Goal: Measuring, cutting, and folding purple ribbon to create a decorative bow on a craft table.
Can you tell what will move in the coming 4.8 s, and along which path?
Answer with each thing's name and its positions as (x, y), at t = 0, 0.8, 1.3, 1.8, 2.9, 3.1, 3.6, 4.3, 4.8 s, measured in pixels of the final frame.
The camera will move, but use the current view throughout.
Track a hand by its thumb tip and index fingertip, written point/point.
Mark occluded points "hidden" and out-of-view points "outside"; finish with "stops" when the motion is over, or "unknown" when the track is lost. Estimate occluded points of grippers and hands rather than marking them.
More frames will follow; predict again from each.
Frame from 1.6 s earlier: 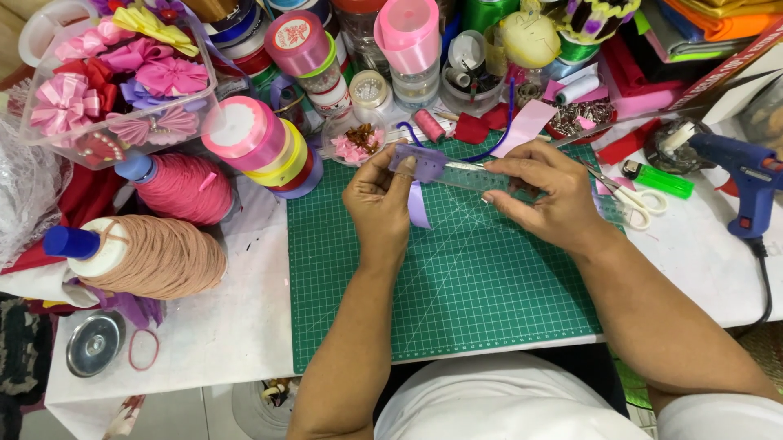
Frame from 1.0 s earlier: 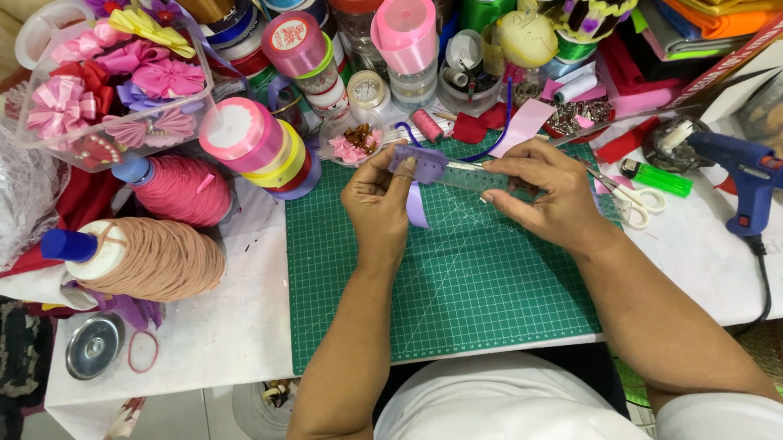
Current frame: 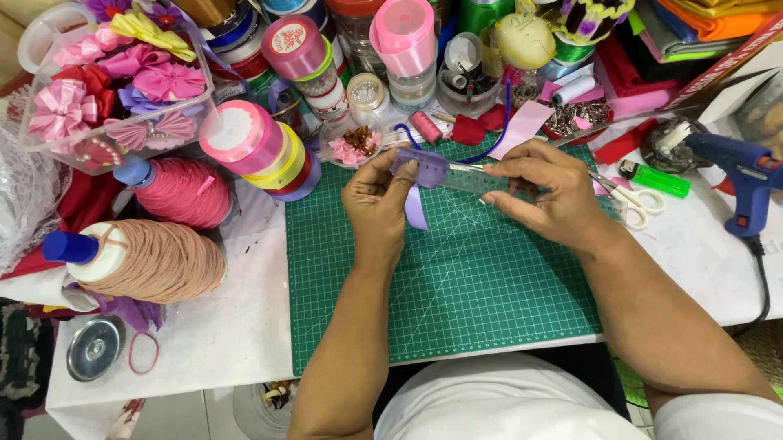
clear plastic ruler: (489, 182) (503, 140) (496, 163) hidden (546, 187) stops
long purple ribbon strip: (420, 169) (409, 165) (465, 194) (481, 161) (438, 152) (402, 146) (407, 140) (419, 143) (419, 143)
left hand: (416, 162)/(406, 143) (401, 157)/(384, 136) (459, 188)/(441, 154) (415, 167)/(389, 140) (326, 146)/(285, 145) (259, 148)/(164, 159) (277, 132)/(150, 141) (284, 147)/(172, 154) (310, 156)/(196, 143)
right hand: (488, 188)/(489, 167) (515, 156)/(520, 133) (492, 167)/(487, 159) (489, 169)/(488, 174) (441, 149)/(435, 130) (411, 185)/(397, 169) (420, 210)/(415, 202) (414, 215)/(410, 211) (392, 228)/(380, 213)

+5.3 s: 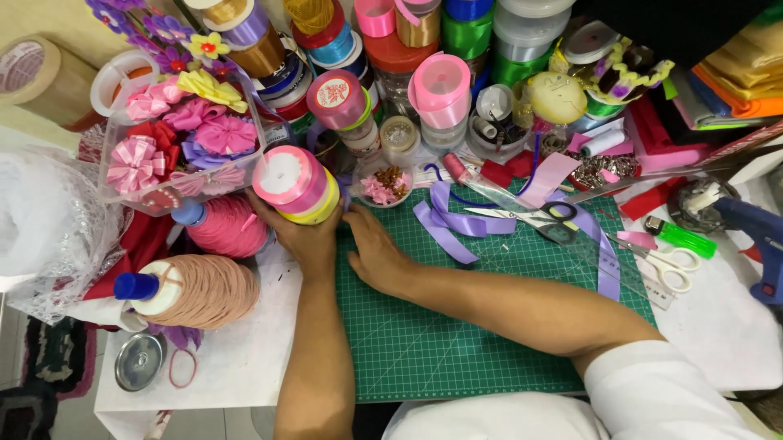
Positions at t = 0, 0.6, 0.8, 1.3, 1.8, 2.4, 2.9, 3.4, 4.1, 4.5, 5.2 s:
stack of pink and yellow ribbon rolls: (295, 186) (296, 187) (292, 188) (289, 187) (288, 185) (299, 188) (308, 194) stops
purple ribbon roll: hidden hidden hidden hidden (336, 230) (387, 261) (465, 245) (488, 234) (479, 240) (488, 247) (476, 246)
left hand: (339, 194)/(242, 183) (338, 186)/(245, 183) (333, 194)/(259, 187) (331, 199)/(259, 191) (333, 202)/(256, 187) (342, 207)/(272, 189) (348, 222)/(281, 197) (490, 266)/(425, 203) (509, 276)/(464, 214) (509, 285)/(481, 220) (494, 272)/(459, 216)
right hand: (352, 252)/(342, 216) (342, 239)/(338, 177) (338, 232)/(329, 167) (323, 226)/(329, 169) (332, 252)/(336, 188) (391, 297)/(396, 227) (478, 281)/(484, 207) (510, 260)/(501, 205) (504, 263)/(503, 247) (507, 283)/(504, 264) (547, 276)/(530, 271)

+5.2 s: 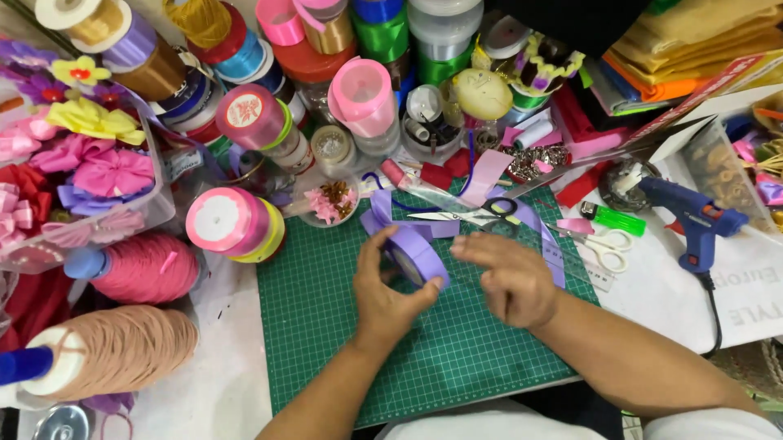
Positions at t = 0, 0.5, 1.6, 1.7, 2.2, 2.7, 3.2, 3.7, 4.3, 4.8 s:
clear plastic ruler: (524, 240) (524, 240) (524, 240) (524, 240) (524, 240) (524, 240) (524, 240) (524, 233) (517, 276) (507, 270)
purple ribbon roll: (416, 258) (428, 268) (413, 267) (413, 269) (416, 292) (397, 300) (395, 315) stops
left hand: (438, 282)/(396, 228) (453, 298)/(406, 237) (435, 293)/(401, 222) (432, 295)/(399, 221) (426, 327)/(411, 232) (417, 348)/(411, 241) (402, 256)/(410, 269) (374, 246)/(380, 243) (399, 285)/(403, 279) (406, 296)/(404, 273)
right hand: (487, 282)/(470, 280) (524, 107)/(525, 104) (431, 272)/(417, 243) (433, 258)/(420, 243) (426, 258)/(416, 235) (427, 268)/(417, 259) (435, 247)/(431, 249) (460, 215)/(457, 187) (457, 282)/(435, 245) (450, 273)/(444, 266)

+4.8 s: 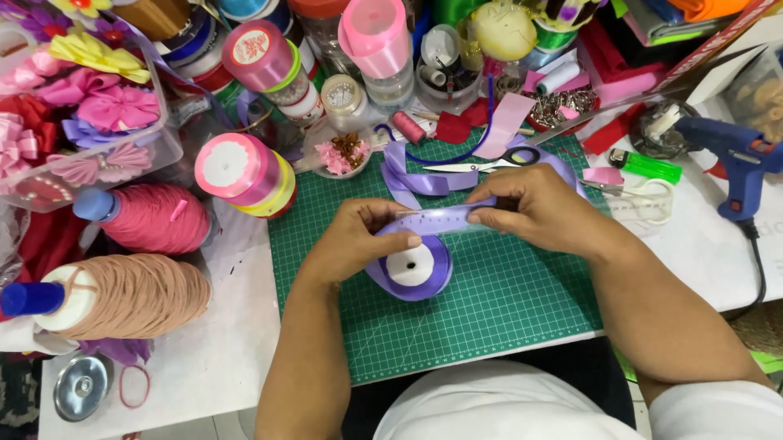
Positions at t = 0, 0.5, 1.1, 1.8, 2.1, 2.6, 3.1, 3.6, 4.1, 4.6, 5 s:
clear plastic ruler: (532, 214) (545, 211) (537, 213) (542, 213) (541, 214) (537, 212) (537, 213) (535, 215) (536, 215) (556, 196) (509, 208)
left hand: (423, 242)/(421, 221) (419, 234)/(420, 219) (411, 236)/(412, 220) (411, 235)/(410, 221) (411, 235)/(409, 222) (412, 236)/(409, 225) (406, 222)/(410, 225) (406, 233)/(411, 233) (405, 233)/(409, 231) (375, 193)/(379, 189) (372, 182)/(374, 181)
right hand: (470, 217)/(464, 210) (476, 219)/(468, 213) (502, 227)/(495, 221) (504, 223)/(500, 223) (503, 225)/(500, 225) (496, 217)/(497, 223) (500, 216)/(498, 223) (501, 223)/(497, 229) (503, 222)/(499, 227) (522, 160)/(509, 144) (516, 176)/(514, 161)

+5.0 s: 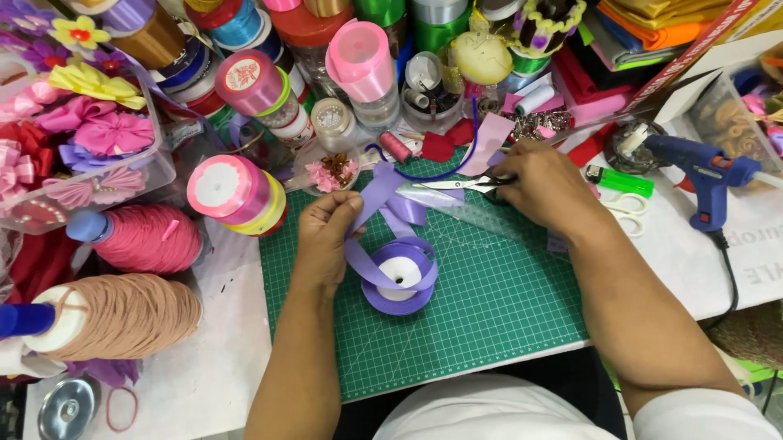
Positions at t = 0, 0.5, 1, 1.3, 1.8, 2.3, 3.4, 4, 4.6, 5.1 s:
black-handled scissors: (477, 185) (485, 181) (483, 181) (452, 196) (440, 192) (431, 191) (427, 187) (424, 184) (477, 204) (457, 205)
short purple ribbon piece: hidden hidden hidden hidden hidden hidden hidden hidden (404, 161) (421, 155)
left hand: (361, 200)/(362, 199) (366, 197)/(369, 196) (367, 170)/(371, 170) (387, 144)/(393, 147) (389, 150)/(395, 156) (392, 153)/(399, 160) (393, 153)/(400, 161) (394, 156)/(399, 164) (369, 207)/(382, 189) (408, 173)/(404, 160)
right hand: (499, 193)/(497, 178) (516, 191)/(520, 173) (518, 208)/(535, 205) (474, 238)/(483, 237) (461, 239)/(472, 244) (459, 241)/(477, 246) (459, 240)/(482, 248) (460, 239)/(483, 248) (518, 236)/(524, 217) (488, 200)/(483, 190)

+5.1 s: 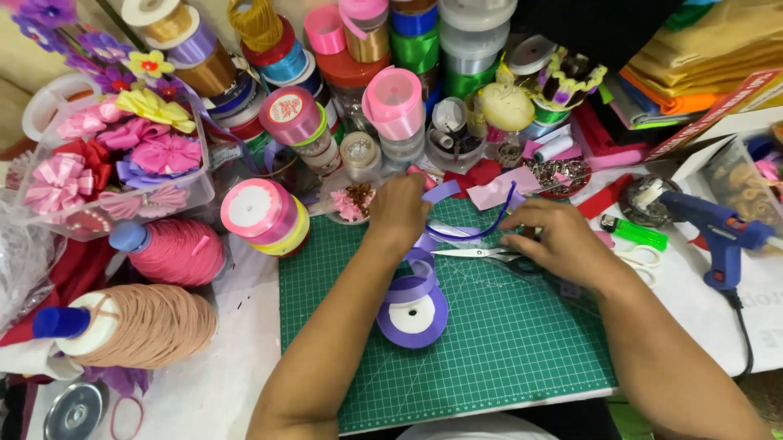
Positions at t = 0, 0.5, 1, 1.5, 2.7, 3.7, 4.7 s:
short purple ribbon piece: (439, 192) (425, 139) (413, 140) (400, 145) (400, 152) (409, 156) (417, 156)
left hand: (426, 207)/(423, 195) (438, 142)/(430, 141) (409, 143)/(404, 149) (399, 146)/(390, 151) (413, 157)/(391, 133) (427, 162)/(412, 144) (423, 168)/(368, 102)
right hand: (503, 241)/(499, 231) (468, 172)/(470, 145) (443, 155)/(460, 168) (439, 152)/(434, 166) (426, 173)/(413, 175) (422, 176)/(421, 179) (446, 157)/(431, 153)

